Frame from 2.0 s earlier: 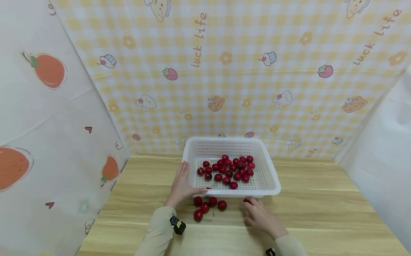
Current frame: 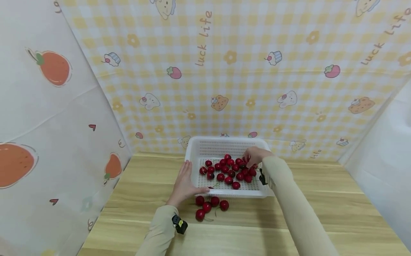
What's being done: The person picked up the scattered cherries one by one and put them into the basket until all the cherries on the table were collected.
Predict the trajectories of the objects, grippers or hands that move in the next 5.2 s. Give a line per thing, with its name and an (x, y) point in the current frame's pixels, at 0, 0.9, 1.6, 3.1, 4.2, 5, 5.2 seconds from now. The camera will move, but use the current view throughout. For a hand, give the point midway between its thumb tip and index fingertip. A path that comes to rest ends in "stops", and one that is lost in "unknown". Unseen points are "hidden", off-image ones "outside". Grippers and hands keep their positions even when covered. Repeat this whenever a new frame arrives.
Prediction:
red cherry: (253, 166) (254, 177) hidden (258, 183) stops
red cherry: (224, 206) (224, 206) (224, 206) (231, 215) (227, 156) (221, 164) hidden
right hand: (247, 167) (249, 173) (229, 190) (228, 220) (225, 162) (219, 167) (216, 164)

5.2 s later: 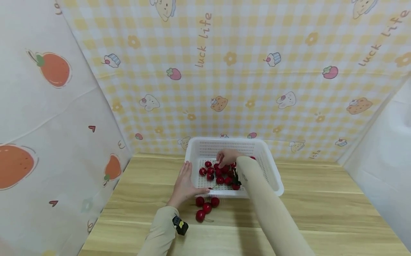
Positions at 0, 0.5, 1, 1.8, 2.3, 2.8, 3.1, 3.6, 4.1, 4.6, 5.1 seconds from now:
red cherry: (215, 202) (215, 202) (215, 202) (214, 201) (216, 206) (222, 207) (222, 212) (226, 168) (220, 151) (215, 159) (201, 161)
right hand: (216, 165) (209, 183) (213, 225) (213, 212) (214, 210) (220, 209) (219, 215) (223, 170) (217, 154) (214, 161) (212, 159)

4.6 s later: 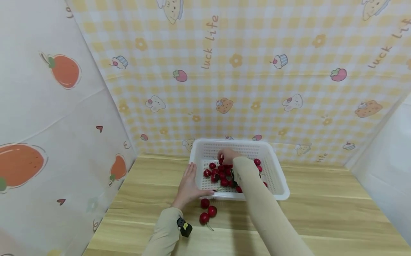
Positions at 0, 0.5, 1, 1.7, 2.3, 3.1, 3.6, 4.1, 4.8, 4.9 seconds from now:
red cherry: (221, 161) (206, 163) stops
red cherry: (212, 211) (212, 211) (212, 211) (212, 212) (215, 212) (225, 214) (234, 168) (224, 155) (224, 162) (218, 163)
right hand: (219, 163) (217, 161) (216, 182) (209, 221) (213, 217) (221, 219) (229, 172) (221, 157) stops

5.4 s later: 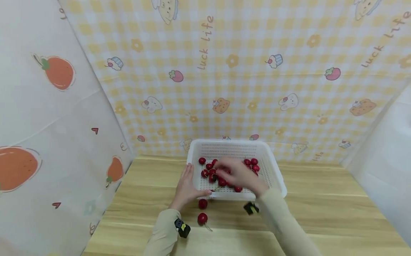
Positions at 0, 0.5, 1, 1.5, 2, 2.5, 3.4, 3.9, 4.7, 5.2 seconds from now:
red cherry: (202, 219) (202, 219) (207, 213) (210, 217) (228, 190) (229, 155) (229, 162) hidden hidden hidden
right hand: (212, 173) (198, 233) (204, 225) (206, 227) (223, 196) (226, 159) (227, 165) (217, 156) (198, 222) (200, 212)

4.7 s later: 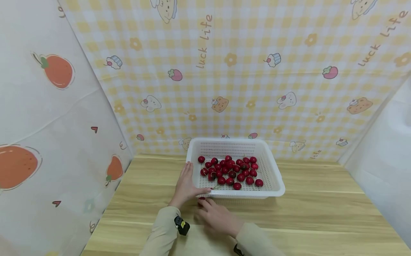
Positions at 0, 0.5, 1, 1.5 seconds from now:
red cherry: (201, 201) (202, 202) (206, 210) (217, 191)
right hand: (198, 220) (199, 210) (202, 222) (210, 198)

